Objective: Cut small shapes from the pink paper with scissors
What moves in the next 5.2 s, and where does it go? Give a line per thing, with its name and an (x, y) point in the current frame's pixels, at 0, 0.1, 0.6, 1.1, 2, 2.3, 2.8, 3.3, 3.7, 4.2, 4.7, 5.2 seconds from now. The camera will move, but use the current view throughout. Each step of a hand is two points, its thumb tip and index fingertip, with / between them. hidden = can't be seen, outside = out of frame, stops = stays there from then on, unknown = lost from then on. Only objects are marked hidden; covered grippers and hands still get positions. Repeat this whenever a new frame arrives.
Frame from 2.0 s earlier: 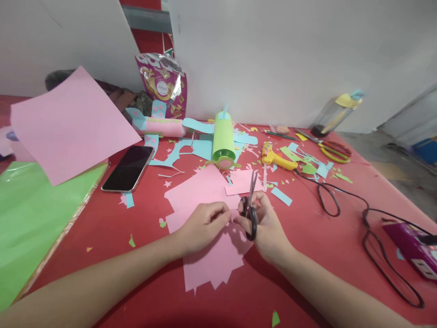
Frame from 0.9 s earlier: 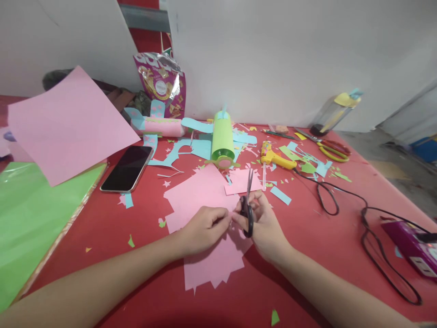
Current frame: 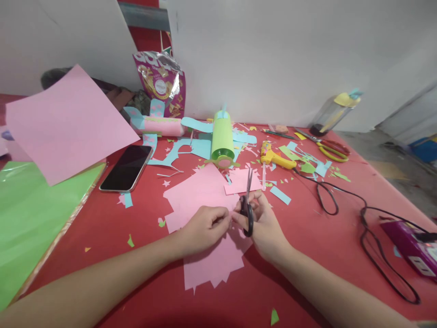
black-handled scissors: (247, 201) (247, 201) (249, 203) (249, 203) (241, 205) (233, 212) (232, 218) stops
small pink paper piece: (231, 215) (231, 214) (230, 212) (230, 212) (222, 201) (208, 184) (217, 193) (219, 196) stops
left hand: (227, 219)/(221, 232) (228, 217)/(221, 231) (228, 213)/(225, 226) (227, 214)/(224, 227) (221, 198)/(217, 214) (207, 182)/(205, 196) (215, 194)/(210, 209) (217, 197)/(211, 211) stops
right hand: (232, 215)/(249, 205) (231, 214)/(250, 205) (234, 214)/(251, 205) (233, 214)/(251, 205) (235, 213)/(244, 208) (240, 223)/(239, 218) (241, 234)/(235, 222) (243, 234)/(236, 222) (243, 233)/(237, 223) (239, 228)/(237, 224) (242, 228)/(238, 225) (240, 230)/(239, 226)

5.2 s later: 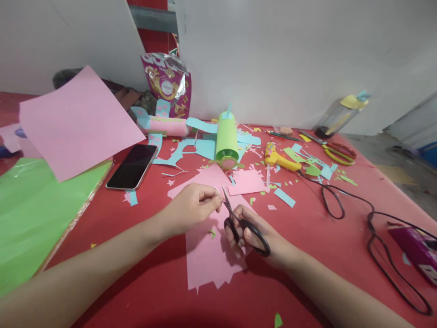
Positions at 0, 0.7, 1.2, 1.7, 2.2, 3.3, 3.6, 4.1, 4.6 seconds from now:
black-handled scissors: (236, 217) (235, 218) (235, 218) (236, 214) (250, 204) (250, 202) (250, 201) (240, 221) (240, 221)
small pink paper piece: (223, 198) (223, 198) (224, 198) (222, 190) (235, 215) (235, 220) (233, 213) (220, 193) (225, 202)
left hand: (223, 199)/(215, 214) (224, 198)/(215, 213) (226, 198)/(216, 214) (221, 191)/(214, 207) (234, 217)/(221, 233) (232, 219)/(227, 236) (231, 216)/(225, 231) (219, 194)/(213, 210) (225, 205)/(215, 221)
right hand: (245, 231)/(244, 228) (244, 232)/(242, 227) (244, 233)/(242, 227) (245, 225)/(239, 221) (234, 220)/(250, 209) (236, 217)/(252, 207) (238, 217)/(252, 206) (247, 235)/(244, 223) (248, 240)/(243, 225)

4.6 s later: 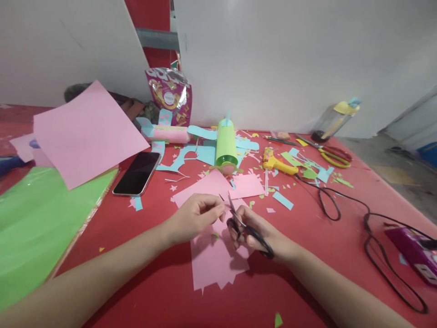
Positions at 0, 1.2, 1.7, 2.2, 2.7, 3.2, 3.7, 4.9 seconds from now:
black-handled scissors: (239, 223) (234, 224) (233, 226) (232, 228) (232, 230) (235, 221) (249, 211) (249, 210)
small pink paper piece: (225, 206) (226, 210) (226, 210) (226, 211) (226, 211) (226, 208) (234, 224) (235, 222)
left hand: (225, 208)/(216, 224) (228, 209)/(224, 229) (227, 210)/(224, 232) (227, 211)/(225, 231) (227, 212)/(225, 230) (225, 209)/(221, 228) (230, 232)/(225, 247) (233, 222)/(228, 238)
right hand: (246, 240)/(242, 227) (244, 239)/(238, 234) (237, 239)/(234, 239) (234, 242)/(235, 238) (232, 240)/(234, 238) (234, 230)/(239, 228) (235, 226)/(252, 211) (236, 225)/(253, 211)

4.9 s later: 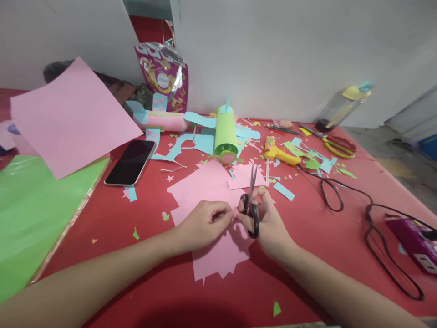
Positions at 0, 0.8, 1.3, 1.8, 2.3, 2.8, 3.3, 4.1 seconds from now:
black-handled scissors: (250, 200) (241, 208) (243, 208) (242, 209) (241, 210) stops
small pink paper piece: (235, 213) (226, 180) (234, 185) (232, 187) (230, 188) stops
left hand: (233, 213)/(227, 229) (225, 179)/(218, 193) (232, 188)/(224, 202) (229, 190)/(221, 202) (227, 190)/(220, 204) (227, 188)/(220, 201) (225, 188)/(218, 201) (227, 191)/(216, 203)
right hand: (236, 216)/(254, 202) (251, 228)/(246, 214) (250, 225)/(246, 214) (250, 225)/(246, 215) (250, 226)/(246, 216) (249, 222)/(245, 216) stops

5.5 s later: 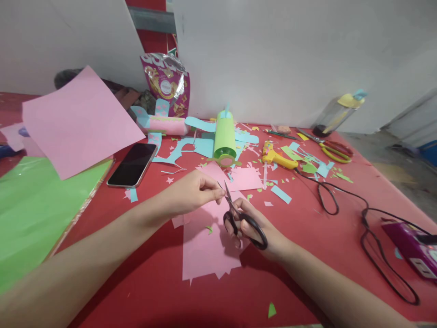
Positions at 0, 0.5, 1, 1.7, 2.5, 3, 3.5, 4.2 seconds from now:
small pink paper piece: (225, 193) (227, 193) (227, 192) (232, 193) (232, 196) (232, 197) (234, 198) (234, 200)
left hand: (225, 193)/(216, 207) (227, 194)/(218, 207) (229, 193)/(221, 206) (233, 193)/(228, 208) (231, 195)/(229, 213) (231, 196)/(230, 215) (233, 197)/(230, 215) (234, 199)/(231, 219)

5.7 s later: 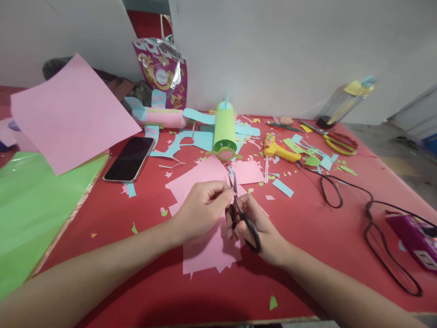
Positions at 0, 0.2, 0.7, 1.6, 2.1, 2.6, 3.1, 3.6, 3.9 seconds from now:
black-handled scissors: (238, 206) (238, 208) (239, 208) (239, 204) (258, 190) stops
left hand: (231, 192)/(222, 210) (235, 193)/(226, 212) (234, 193)/(228, 212) (229, 191)/(217, 205) (232, 194)/(227, 209) (237, 202)/(232, 215) (240, 200)/(234, 213) (233, 197)/(232, 209) (227, 194)/(225, 203)
right hand: (241, 224)/(240, 216) (243, 225)/(241, 216) (243, 224)/(241, 217) (241, 220)/(242, 213) (240, 198)/(257, 193) (240, 201)/(258, 193) stops

